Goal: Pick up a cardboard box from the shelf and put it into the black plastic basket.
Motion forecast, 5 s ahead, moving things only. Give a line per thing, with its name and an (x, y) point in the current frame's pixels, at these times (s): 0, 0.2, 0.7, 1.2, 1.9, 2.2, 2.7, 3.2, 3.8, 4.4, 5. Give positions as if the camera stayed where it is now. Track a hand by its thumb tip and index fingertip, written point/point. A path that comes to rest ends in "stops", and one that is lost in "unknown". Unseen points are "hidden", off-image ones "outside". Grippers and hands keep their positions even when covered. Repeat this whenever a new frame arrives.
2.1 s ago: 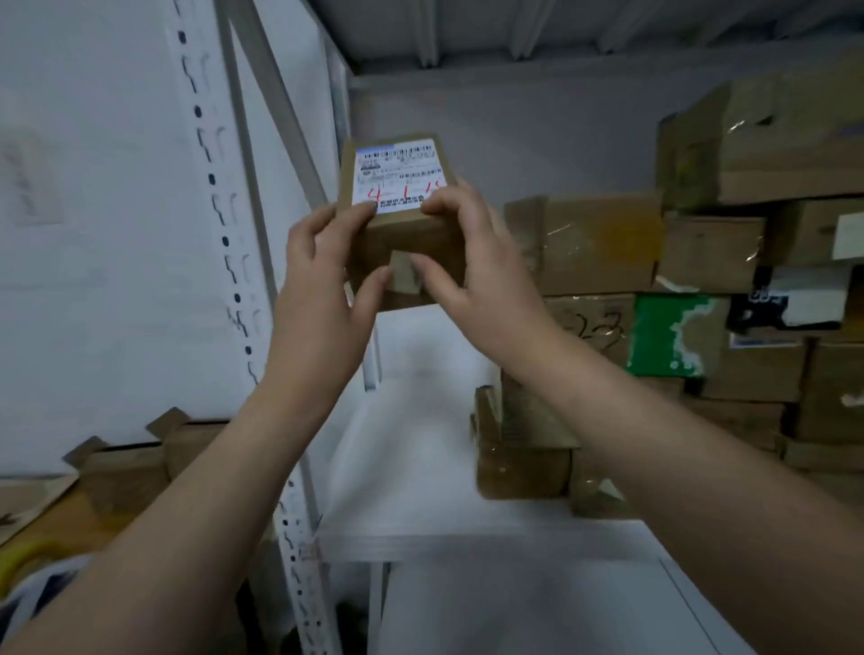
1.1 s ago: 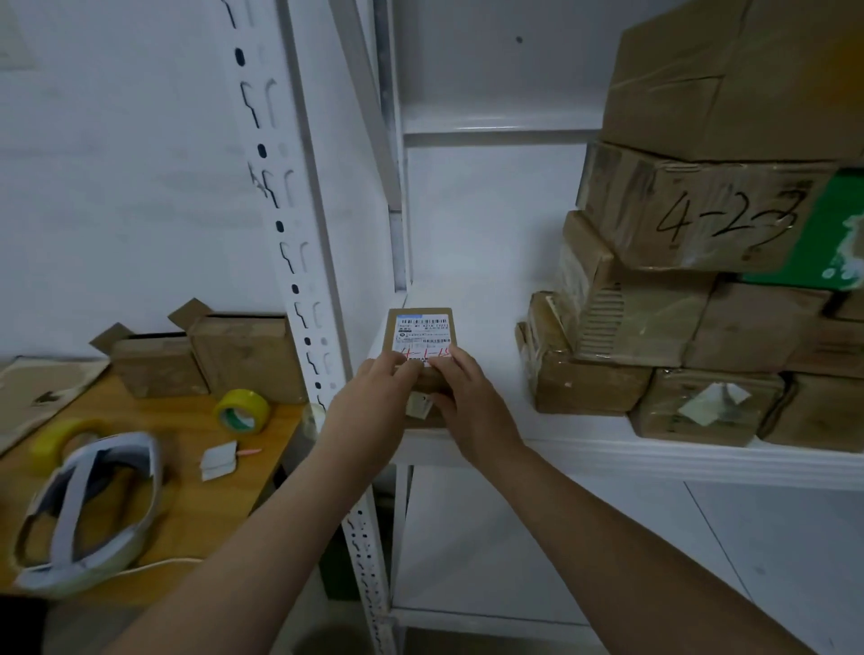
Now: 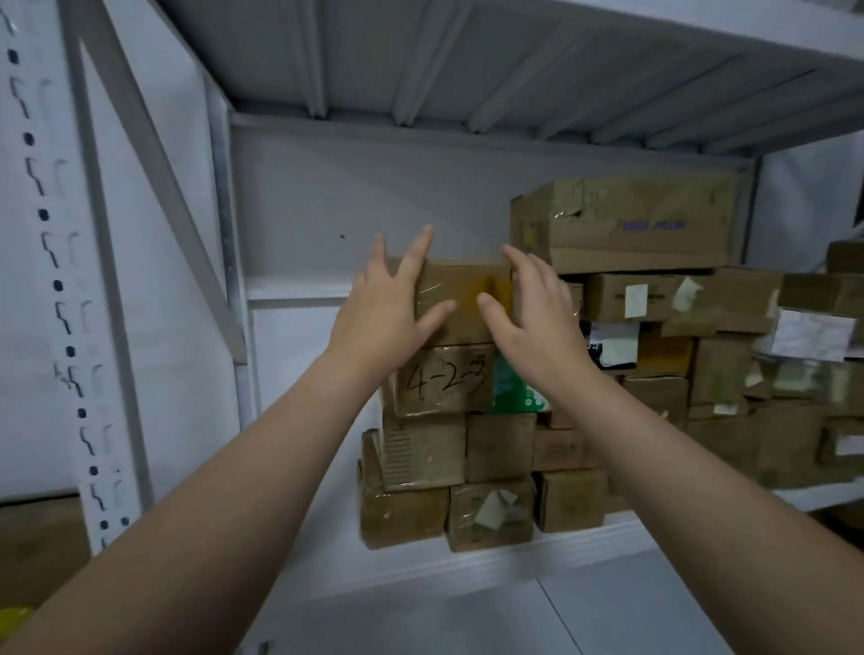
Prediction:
cardboard box with 502 label and yellow note: (456, 300) (449, 299) (454, 255) (461, 223) (491, 244) (550, 285) (651, 473) outside outside outside outside
left hand: (453, 298)/(424, 227) (457, 306)/(425, 249) (461, 294)/(441, 272) (429, 286)/(408, 244) (481, 336)/(438, 271) (569, 397)/(496, 312) (659, 600)/(587, 496) outside outside outside outside
right hand: (481, 290)/(505, 241) (475, 283)/(499, 242) (501, 270)/(518, 261) (484, 302)/(532, 247) (525, 336)/(573, 257) (605, 373)/(646, 303) (709, 580)/(744, 515) outside outside outside outside

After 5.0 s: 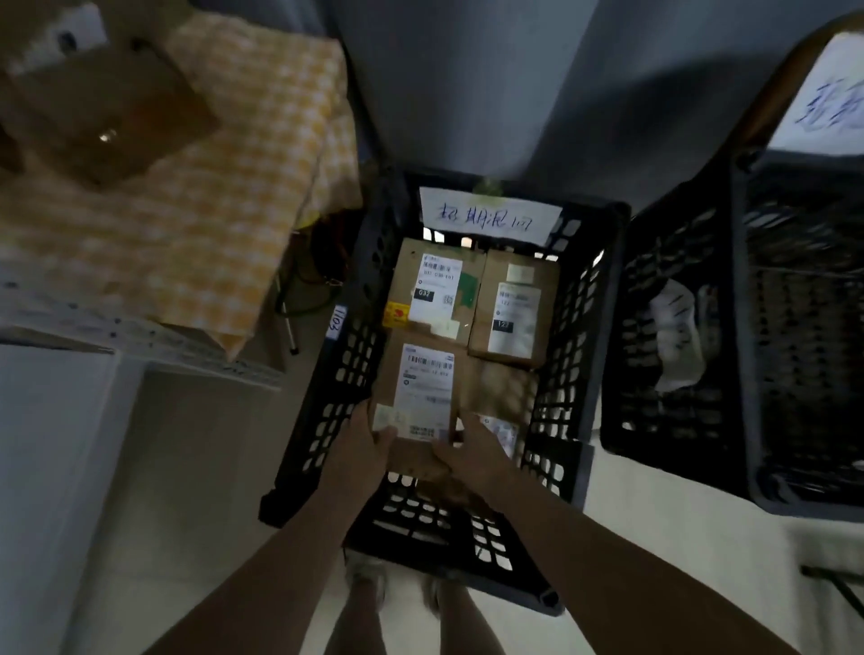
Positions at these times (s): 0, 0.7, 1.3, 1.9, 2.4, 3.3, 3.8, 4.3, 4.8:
cardboard box with 502 label and yellow note: (419, 398) (407, 385) (407, 384) (404, 394) (404, 394) hidden hidden hidden hidden
left hand: (389, 425)/(374, 400) (407, 410)/(387, 369) (411, 435)/(424, 376) (384, 426)/(381, 362) unknown
right hand: (430, 439)/(436, 414) (425, 407)/(435, 382) (461, 428)/(459, 392) (477, 417)/(476, 380) unknown

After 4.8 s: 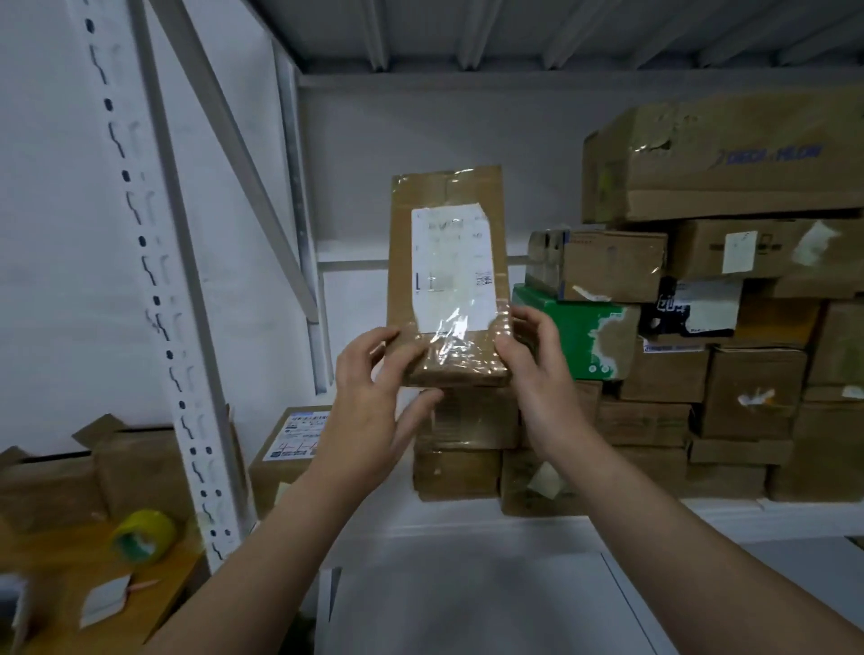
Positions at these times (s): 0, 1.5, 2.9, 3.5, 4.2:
cardboard box marked 4-2-3: (450, 274) (301, 414) (282, 422) stops
cardboard box with 150 label marked 2-2-3: (470, 417) (470, 417) (476, 382) (475, 368) (433, 377)
left hand: (442, 384)/(425, 336) (284, 438)/(297, 394) (460, 389)/(452, 346) (444, 397)/(428, 393) (388, 458)/(377, 414)
right hand: (491, 334)/(501, 308) (326, 438)/(336, 392) (510, 400)/(518, 355) (509, 394)/(522, 378) (477, 454)/(480, 404)

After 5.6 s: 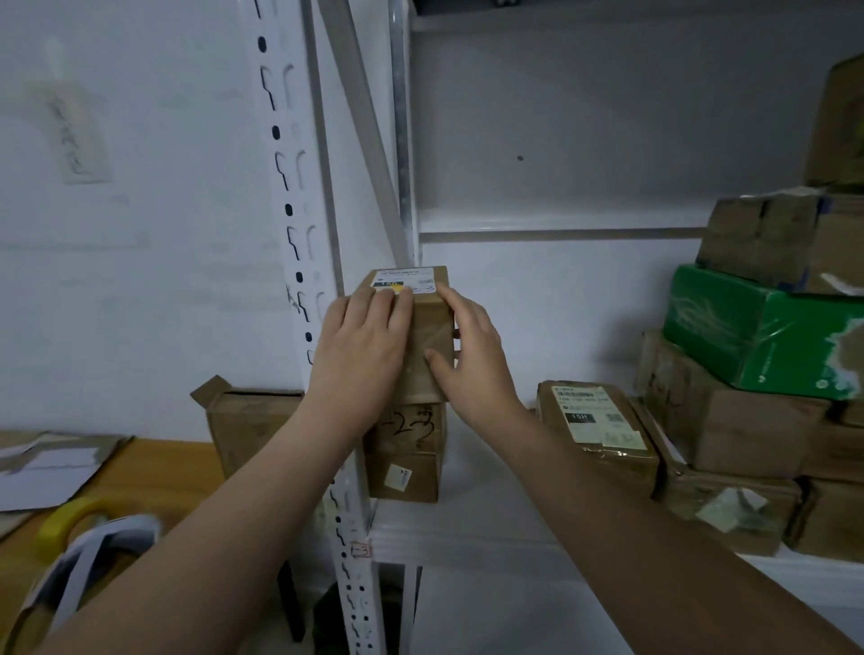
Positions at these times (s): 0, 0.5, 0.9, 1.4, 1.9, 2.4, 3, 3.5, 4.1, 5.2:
taped cardboard box with 15H label: (597, 429) (597, 429) (597, 429) (604, 454) (602, 446) (600, 473) (587, 462) (600, 487) outside hidden
left hand: (390, 334)/(391, 299) (407, 323)/(412, 275) (414, 343)/(429, 292) (573, 494)/(565, 442) (569, 483)/(569, 452) (561, 491)/(537, 482) (555, 530)/(531, 475) (579, 570)/(547, 512) outside unknown
right hand: (430, 350)/(436, 283) (433, 360)/(447, 294) (483, 368)/(488, 316) (657, 490)/(649, 465) (666, 494)/(659, 450) (634, 525)/(631, 467) (617, 563)/(653, 496) (640, 569)/(667, 495) outside unknown

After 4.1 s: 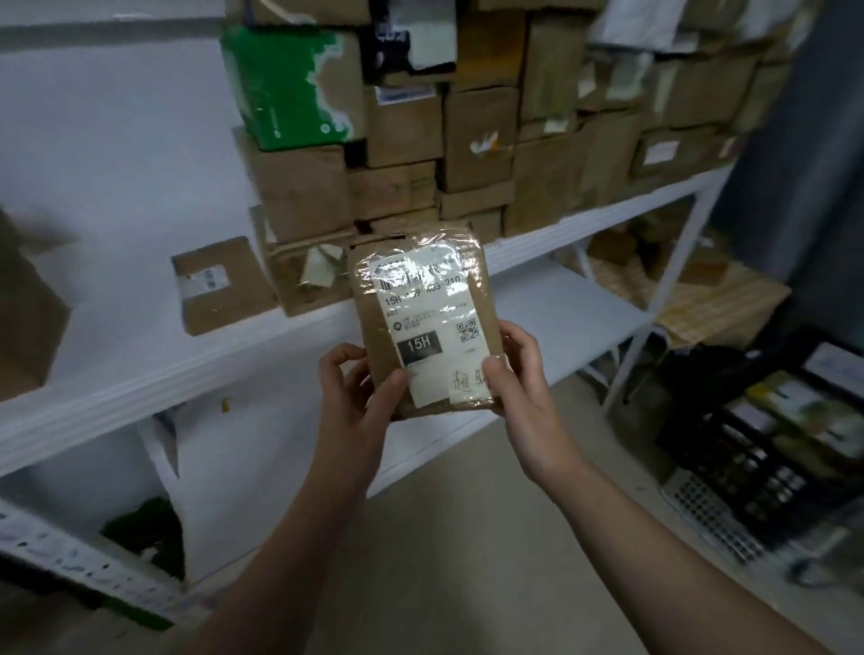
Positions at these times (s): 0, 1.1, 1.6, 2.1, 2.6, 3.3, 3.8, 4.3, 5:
taped cardboard box with 15H label: (427, 323) outside (857, 320) (825, 367) (803, 373) (815, 363) outside hidden hidden
left hand: (400, 374)/(373, 354) (838, 283)/(824, 275) (834, 314)/(814, 294) (807, 374)/(793, 358) (780, 376)/(792, 370) (792, 370)/(803, 369) outside (835, 274)/(831, 254) (584, 210)/(568, 181)
right hand: (488, 357)/(490, 321) outside outside (840, 380)/(849, 385) (808, 383)/(818, 387) (839, 386)/(843, 384) outside outside (604, 209)/(602, 188)

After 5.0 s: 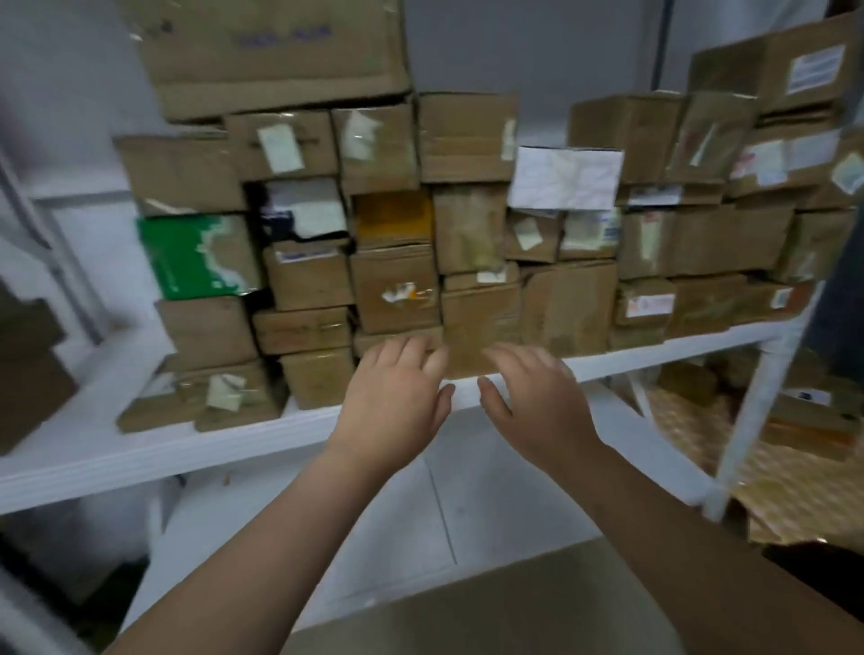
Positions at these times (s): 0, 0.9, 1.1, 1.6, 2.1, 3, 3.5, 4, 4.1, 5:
large Decathlon cardboard box: (270, 54) (270, 54) (270, 54) outside outside outside (29, 274) outside (46, 233) (426, 514)
left hand: (445, 388)/(435, 354) (189, 79)/outside (217, 42)/outside outside outside outside outside outside outside (326, 539)/(265, 451)
right hand: (486, 386)/(491, 362) (278, 37)/outside outside outside outside outside (49, 309)/(67, 118) (52, 234)/(171, 60) (102, 257)/(237, 111) (503, 574)/(633, 546)

